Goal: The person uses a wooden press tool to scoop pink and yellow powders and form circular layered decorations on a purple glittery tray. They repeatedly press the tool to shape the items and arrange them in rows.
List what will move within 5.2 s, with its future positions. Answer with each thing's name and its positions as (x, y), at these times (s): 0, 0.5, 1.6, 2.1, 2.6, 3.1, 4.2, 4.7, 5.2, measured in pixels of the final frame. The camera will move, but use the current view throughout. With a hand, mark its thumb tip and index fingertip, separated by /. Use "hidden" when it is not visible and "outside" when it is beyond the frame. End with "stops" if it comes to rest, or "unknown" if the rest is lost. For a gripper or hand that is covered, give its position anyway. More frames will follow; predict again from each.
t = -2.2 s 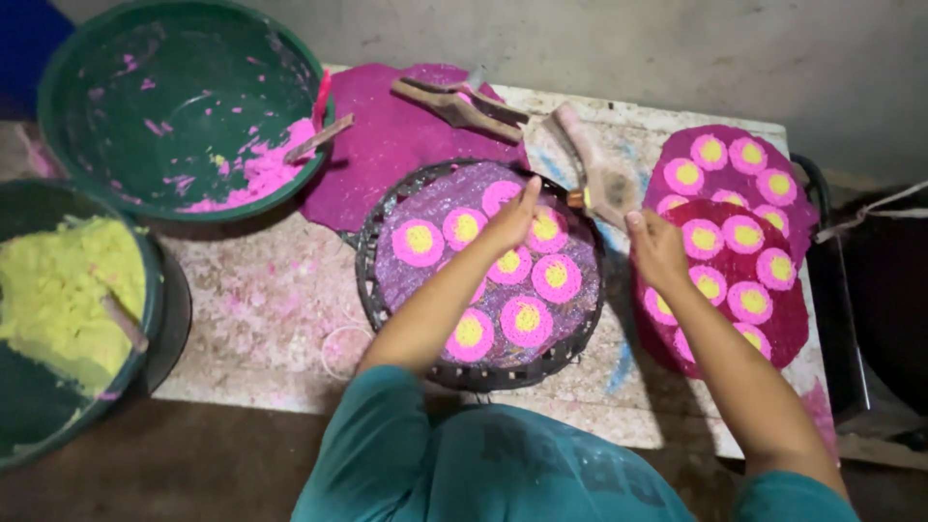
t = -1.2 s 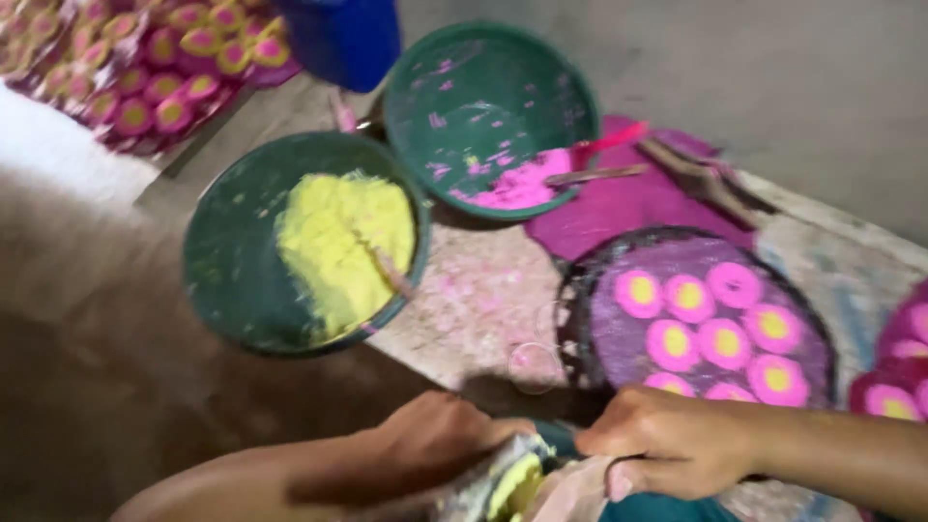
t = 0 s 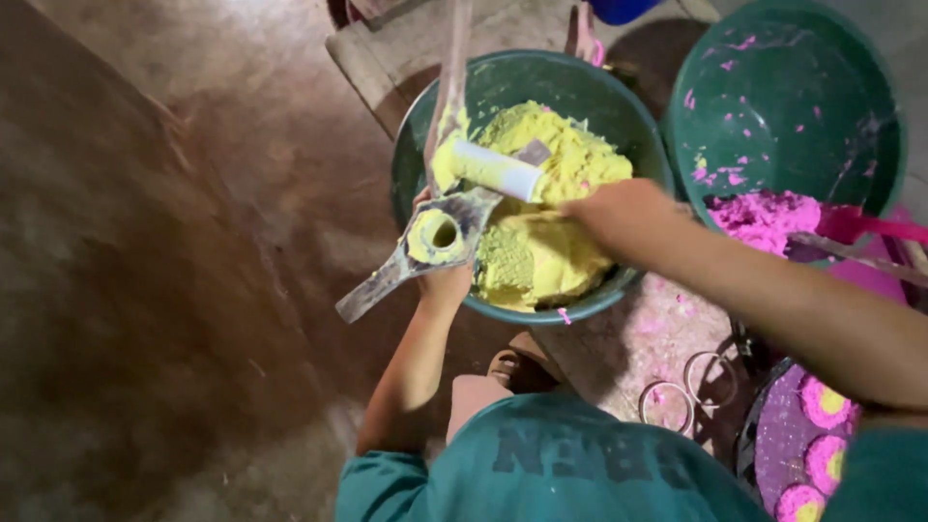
wooden dough press with brass barrel: (447, 218) (454, 219) (542, 180) (573, 164) (539, 111) (728, 372) outside outside outside
small wooden spatula: (548, 215) hidden (645, 215) (653, 213) (633, 210) (617, 208) stops
left hand: (475, 215)/(459, 197) (482, 220)/(467, 200) (590, 220)/(591, 177) (617, 201)/(612, 149) (586, 183)/(593, 146) (742, 451)/(775, 406) outside outside outside
right hand: (591, 228)/(581, 223) (541, 273)/(543, 275) (762, 297)/(747, 251) (698, 257)/(691, 216) (679, 233)/(677, 181) outside outside outside outside

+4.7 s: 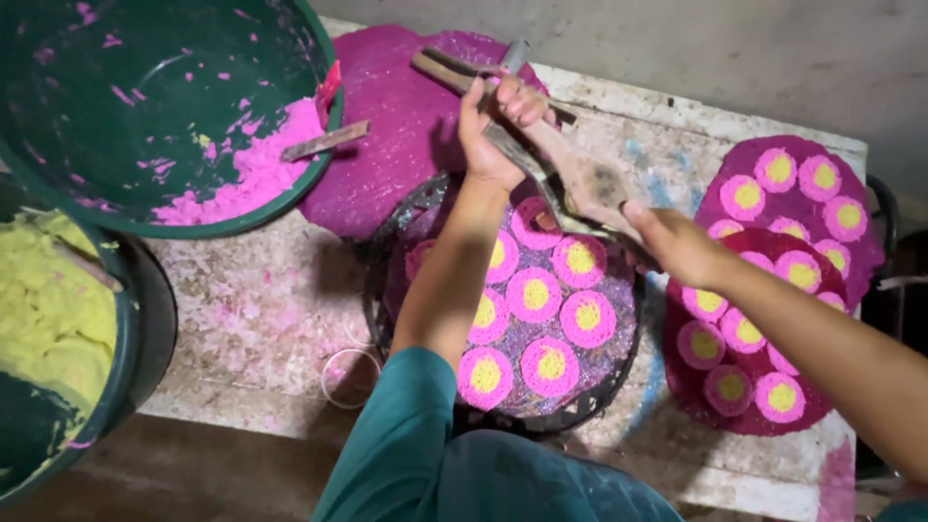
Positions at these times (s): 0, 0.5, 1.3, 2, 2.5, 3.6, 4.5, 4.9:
wooden dough press with brass barrel: (583, 186) (571, 181) (433, 103) (442, 110) stops
purple glittery sheet with dough rounds: (522, 302) (522, 302) (522, 302) (522, 302) (522, 302) (752, 186) (702, 166) (702, 166)
round black woven tray: (508, 302) (508, 302) (508, 302) (508, 302) (508, 302) (508, 302) (548, 261) (594, 241)
left hand: (476, 80)/(500, 103) (474, 83)/(495, 107) (380, 300)/(366, 277) (392, 298)/(380, 292) (407, 307)/(401, 304) (670, 187)/(685, 142) (407, 304)/(388, 286) (374, 240)/(371, 217)
right hand: (631, 206)/(633, 252) (614, 199)/(618, 232) (468, 132)/(482, 67) (623, 211)/(624, 194) (616, 254)/(621, 250) outside/(920, 157) (677, 244)/(679, 222) (713, 285)/(725, 251)

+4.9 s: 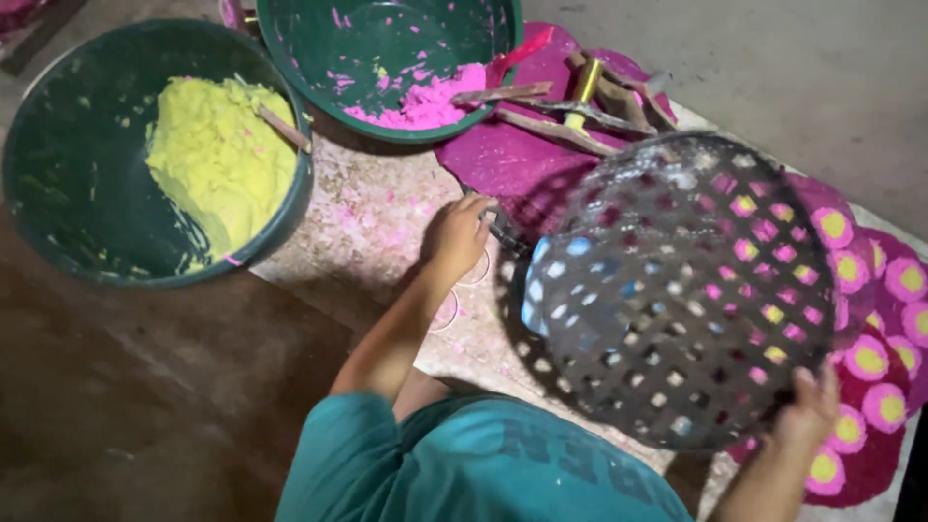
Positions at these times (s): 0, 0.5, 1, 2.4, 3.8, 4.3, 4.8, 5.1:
round black woven tray: (684, 290) (670, 320) (637, 295) (610, 318) stops
stack of round pink plastic sheets: (544, 130) (554, 140) (552, 111) (622, 123) (610, 310) (613, 332) (627, 326) (630, 335)
left hand: (485, 222)/(490, 201) (510, 234)/(532, 191) (522, 162)/(530, 164) (755, 54)/(782, 39) (567, 409)/(607, 398) (602, 293)/(610, 282) (634, 428)/(650, 422) (580, 337)/(573, 285)
right hand: (795, 369)/(817, 341) (760, 408)/(779, 389) (747, 353)/(759, 333) (740, 348)/(752, 330) (778, 439)/(728, 396) (687, 419)/(686, 415) (742, 446)/(710, 406) (701, 390)/(715, 372)

